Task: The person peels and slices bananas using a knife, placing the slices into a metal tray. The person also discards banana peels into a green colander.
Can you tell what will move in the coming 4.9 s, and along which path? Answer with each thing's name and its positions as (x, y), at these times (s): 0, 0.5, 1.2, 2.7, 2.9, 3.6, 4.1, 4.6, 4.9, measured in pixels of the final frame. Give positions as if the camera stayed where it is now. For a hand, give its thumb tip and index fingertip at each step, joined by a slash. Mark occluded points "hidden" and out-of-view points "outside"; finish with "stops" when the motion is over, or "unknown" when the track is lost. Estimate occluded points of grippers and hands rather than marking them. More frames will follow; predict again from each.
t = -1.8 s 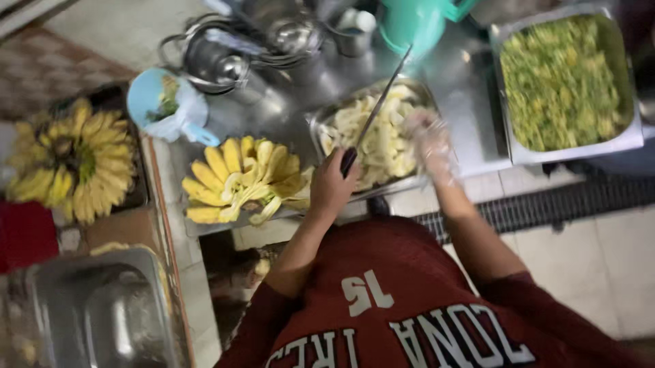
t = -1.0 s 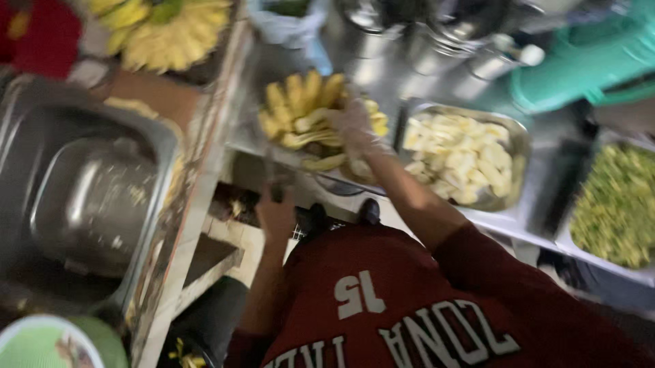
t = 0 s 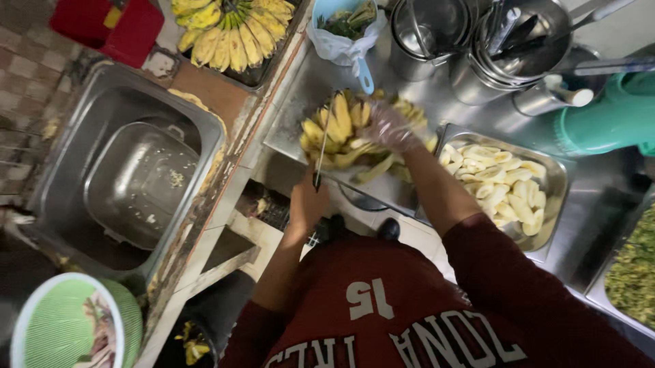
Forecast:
black-handled knife: (324, 141) (376, 125) (351, 104) (303, 122) (308, 128) (298, 144) (300, 152) (397, 162) (477, 190)
small banana: hidden (353, 134) (368, 145) (335, 134) (341, 137) (371, 135) (361, 143) (430, 170) (489, 188)
left hand: (322, 183)/(312, 156) (340, 171)/(344, 135) (342, 141)/(342, 121) (277, 164)/(266, 119) (289, 156)/(279, 110) (287, 181)/(280, 150) (291, 192)/(284, 158) (377, 187)/(381, 152) (445, 213)/(460, 179)
right hand: (356, 131)/(362, 93) (355, 132)/(357, 118) (356, 156)/(361, 138) (332, 142)/(337, 140) (334, 141)/(339, 139) (363, 141)/(365, 142) (352, 141)/(349, 137) (455, 150)/(442, 145) (537, 173)/(509, 161)

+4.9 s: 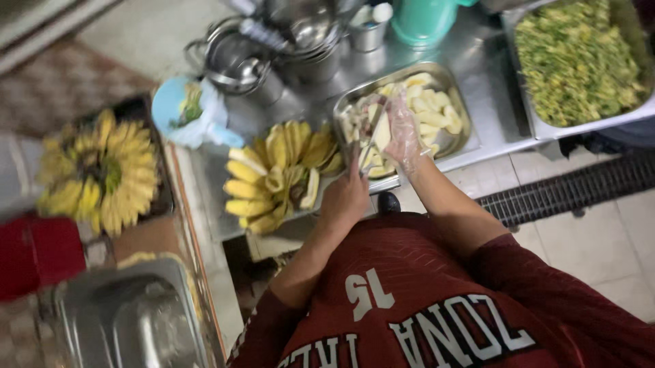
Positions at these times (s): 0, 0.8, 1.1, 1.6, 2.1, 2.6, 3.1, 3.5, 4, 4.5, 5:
black-handled knife: (369, 141) (368, 141) (368, 141) (238, 205) (243, 223) (267, 187) (262, 173) (250, 164) (215, 201) (215, 255) (226, 247)
small banana: (382, 130) (418, 131) hidden hidden hidden hidden hidden hidden hidden hidden hidden
small banana: (245, 172) (245, 172) (245, 172) (255, 177) (266, 183) (277, 188) (280, 187) (291, 191) (269, 184) (274, 179) (281, 183)
left hand: (366, 178)/(351, 145) (398, 148)/(395, 131) (338, 172)/(337, 160) (256, 237)/(229, 225) (269, 257)/(245, 251) (270, 235)/(249, 211) (276, 196)/(254, 180) (260, 191)/(240, 179) (244, 230)/(211, 220) (241, 282)/(217, 269) (246, 273)/(226, 258)
right hand: (399, 90)/(374, 100) (416, 131)/(403, 111) (423, 112)/(416, 99) (278, 184)/(254, 196) (250, 196)/(244, 160) (266, 196)/(270, 185) (270, 202)/(264, 184) (279, 201)/(276, 192) (271, 195)/(272, 191) (272, 185)/(270, 182) (276, 195)/(277, 188)

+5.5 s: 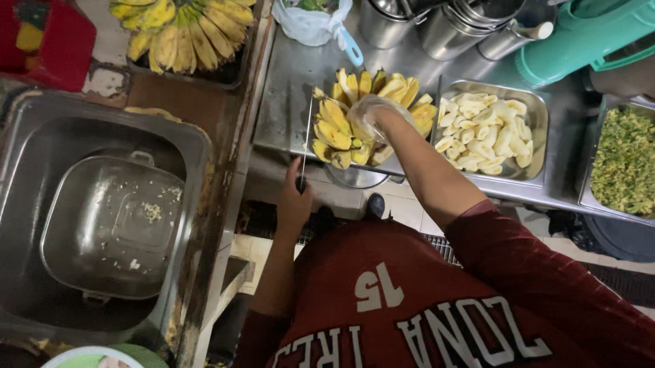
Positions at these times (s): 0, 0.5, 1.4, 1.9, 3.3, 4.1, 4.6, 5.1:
black-handled knife: (307, 143) (321, 132) (452, 123) (545, 138) (336, 133) (390, 134) (356, 129) (346, 99)
small banana: (359, 121) (358, 136) (459, 128) (536, 142) hidden hidden hidden hidden
small banana: (333, 136) (333, 136) (333, 136) (333, 136) (333, 136) (365, 139) (375, 141) (386, 147)
left hand: (309, 184)/(297, 159) (321, 170)/(309, 142) (432, 161)/(431, 129) (509, 176)/(504, 148) (355, 176)/(330, 155) (374, 182)/(361, 147) (364, 142)/(346, 120) (347, 142)/(324, 116)
right hand: (355, 120)/(355, 118) (359, 119)/(357, 126) (490, 100)/(467, 98) (582, 107)/(549, 106) (367, 166)/(361, 148) (375, 141)/(372, 129) (382, 152)/(386, 133) (400, 141)/(403, 134)

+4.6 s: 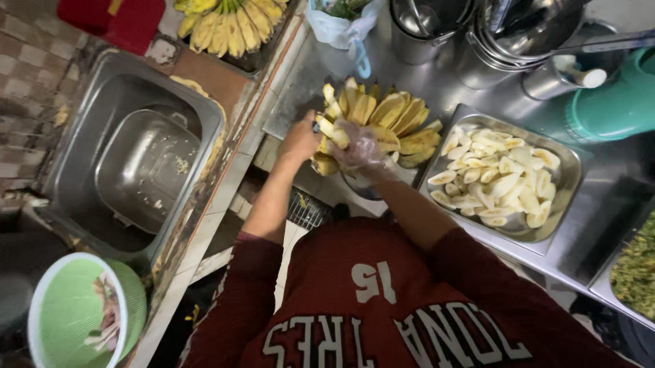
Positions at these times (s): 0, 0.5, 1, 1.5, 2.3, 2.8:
black-handled knife: (318, 119) (311, 87) (279, 119) (291, 116) (370, 127) (469, 164)
small banana: (337, 136) (346, 144) (342, 147) (351, 143) (414, 155) (457, 169)
left hand: (323, 133)/(311, 109) (305, 129)/(289, 100) (275, 156)/(266, 125) (281, 156)/(281, 126) (338, 168)/(333, 163) (422, 195)/(409, 186)
right hand: (333, 146)/(340, 128) (356, 140)/(360, 134) (338, 151)/(341, 150) (340, 154)/(343, 154) (444, 132)/(423, 130) (512, 147)/(477, 136)

